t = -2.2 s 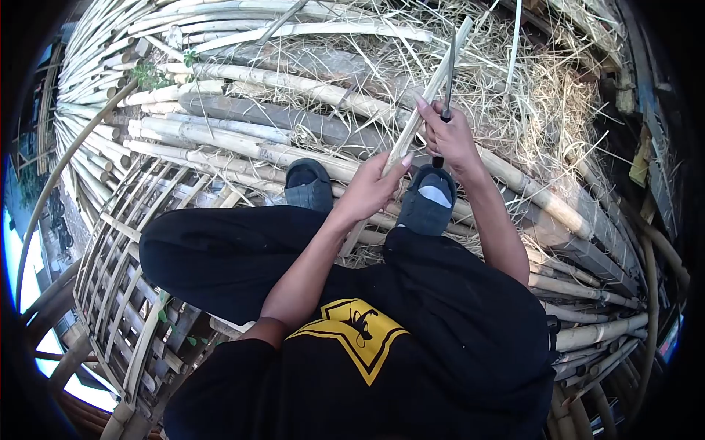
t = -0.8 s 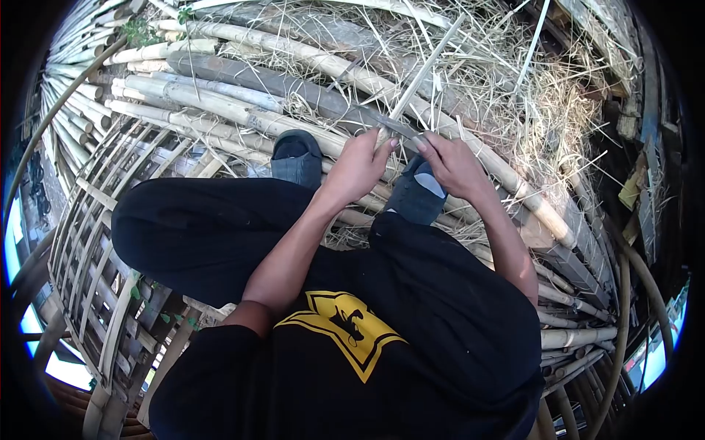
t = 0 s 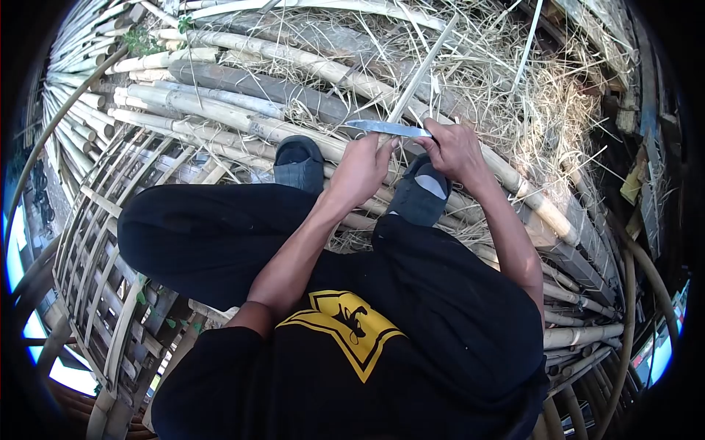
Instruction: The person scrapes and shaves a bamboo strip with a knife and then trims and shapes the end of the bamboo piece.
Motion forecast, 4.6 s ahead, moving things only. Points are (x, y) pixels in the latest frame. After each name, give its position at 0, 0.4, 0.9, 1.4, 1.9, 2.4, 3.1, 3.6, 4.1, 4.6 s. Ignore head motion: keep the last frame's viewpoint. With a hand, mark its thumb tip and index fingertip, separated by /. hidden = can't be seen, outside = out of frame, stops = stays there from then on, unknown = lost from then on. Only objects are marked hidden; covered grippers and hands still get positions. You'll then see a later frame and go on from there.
flat bamboo strip: (398, 112) (390, 131) (388, 125) (393, 128) (392, 125) (394, 127) (393, 127) (391, 135) (402, 138) (429, 115)
knife with black handle: (410, 132) (520, 89) (449, 102) (427, 111) (423, 113) (524, 92) (433, 112) (522, 109) (430, 107) (478, 79)
left hand: (393, 142)/(380, 156) (383, 162)/(373, 170) (395, 143)/(395, 145) (398, 144)/(398, 140) (392, 146)/(381, 143) (391, 147)/(378, 149) (386, 148)/(374, 153) (412, 161)/(399, 157) (412, 159)/(400, 149) (395, 143)/(394, 176)
right hand: (415, 136)/(432, 136) (521, 92)/(515, 109) (453, 116)/(460, 132) (436, 127)/(448, 141) (433, 122)/(446, 130) (525, 102)/(523, 121) (450, 110)/(458, 117) (517, 117)/(512, 139) (407, 117)/(407, 133) (463, 81)/(461, 101)

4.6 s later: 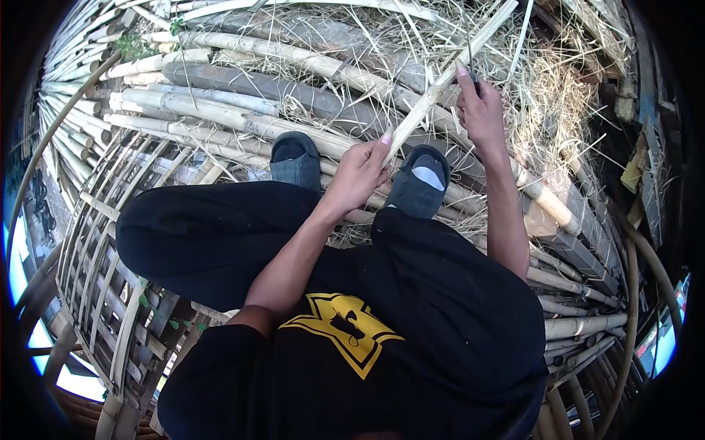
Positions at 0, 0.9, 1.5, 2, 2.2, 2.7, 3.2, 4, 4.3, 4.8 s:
flat bamboo strip: (423, 106) (385, 101) (392, 104) (398, 112) (399, 107) (392, 110) (395, 114) (421, 47) (421, 44) (446, 29)
knife with black handle: (471, 68) (389, 155) (473, 95) (420, 114) (401, 136) (411, 110) (420, 109) (437, 90) (436, 83) (518, 69)
left hand: (389, 136)/(390, 168) (365, 127)/(374, 151) (371, 131)/(379, 161) (375, 142)/(375, 163) (375, 141)/(374, 162) (375, 137)/(375, 155) (418, 171)/(424, 135) (418, 40)/(409, 24) (397, 28)/(391, 10) outside
right hand: (456, 71)/(456, 91) (398, 162)/(411, 161) (476, 112)/(477, 129) (430, 128)/(441, 131) (419, 141)/(432, 144) (419, 124)/(433, 136) (432, 127)/(433, 146) (441, 110)/(440, 100) (445, 114)/(433, 124) (504, 99)/(492, 94)

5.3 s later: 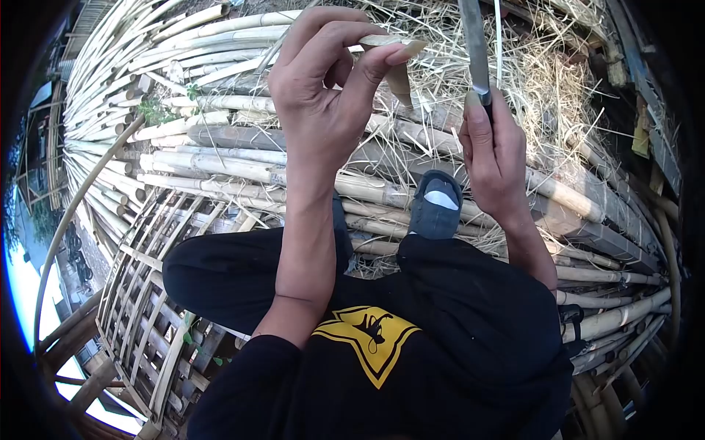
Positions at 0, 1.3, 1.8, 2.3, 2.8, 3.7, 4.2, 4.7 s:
flat bamboo strip: (397, 75) (361, 83) (356, 84) (368, 89) (372, 92) (367, 96) stops
knife with black handle: (479, 71) (515, 75) (432, 87) (413, 112) (414, 113) (410, 121) (435, 107) (448, 97)
left hand: (395, 44)/(379, 34) (342, 62)/(332, 51) (331, 62)/(328, 49) (352, 68)/(349, 59) (368, 71)/(352, 60) (358, 88)/(343, 73) (342, 88)/(336, 72) (345, 91)/(329, 78)
right hand: (473, 102)/(462, 110) (477, 121)/(462, 126) (425, 120)/(429, 137) (423, 135)/(424, 155) (420, 139)/(429, 144) (425, 136)/(426, 140) (439, 128)/(446, 135) (444, 129)/(438, 142)

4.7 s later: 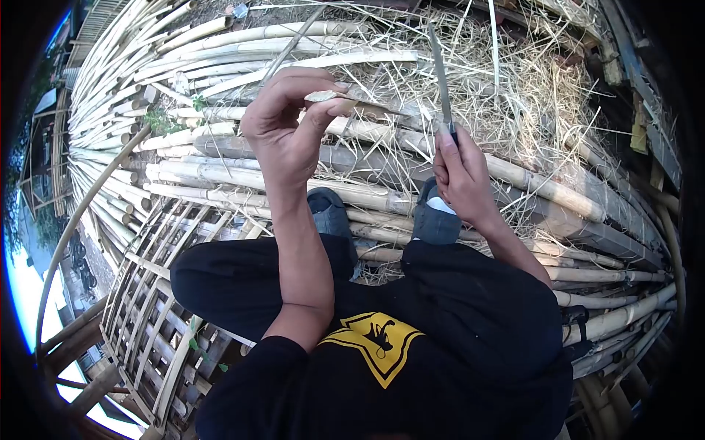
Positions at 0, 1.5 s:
flat bamboo strip: (363, 106) (372, 193)
knife with black handle: (445, 104) (429, 132)
left hand: (347, 100)/(332, 89) (311, 221)/(324, 253)
right hand: (441, 135)/(436, 148) (424, 133)/(404, 144)

